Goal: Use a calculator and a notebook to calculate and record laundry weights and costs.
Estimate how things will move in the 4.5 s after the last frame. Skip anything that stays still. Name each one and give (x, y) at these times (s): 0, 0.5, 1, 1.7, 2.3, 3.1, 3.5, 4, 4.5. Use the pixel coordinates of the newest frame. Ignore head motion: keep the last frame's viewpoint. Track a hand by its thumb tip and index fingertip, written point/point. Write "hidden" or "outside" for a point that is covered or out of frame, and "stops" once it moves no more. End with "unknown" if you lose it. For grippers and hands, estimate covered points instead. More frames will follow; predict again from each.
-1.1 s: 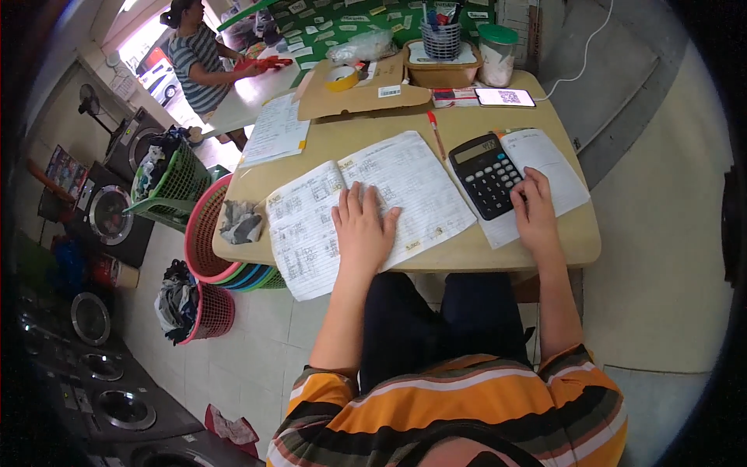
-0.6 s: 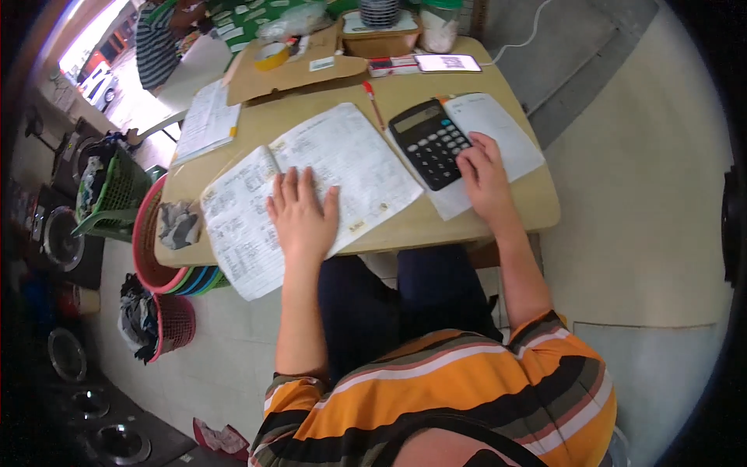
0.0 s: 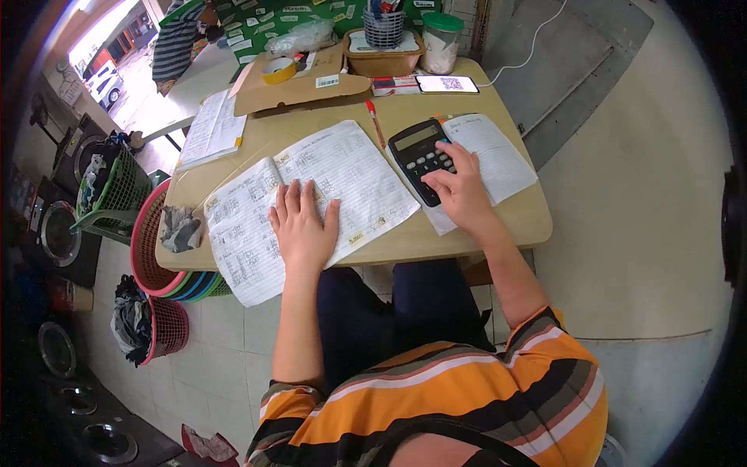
right hand: (434, 179)/(431, 177) (461, 174)/(462, 175) (463, 170)/(465, 171) (448, 174)/(445, 168) (474, 162)/(474, 160) (478, 142)/(475, 139) (457, 160)/(458, 142) (448, 159)/(449, 141) (443, 159)/(446, 135)

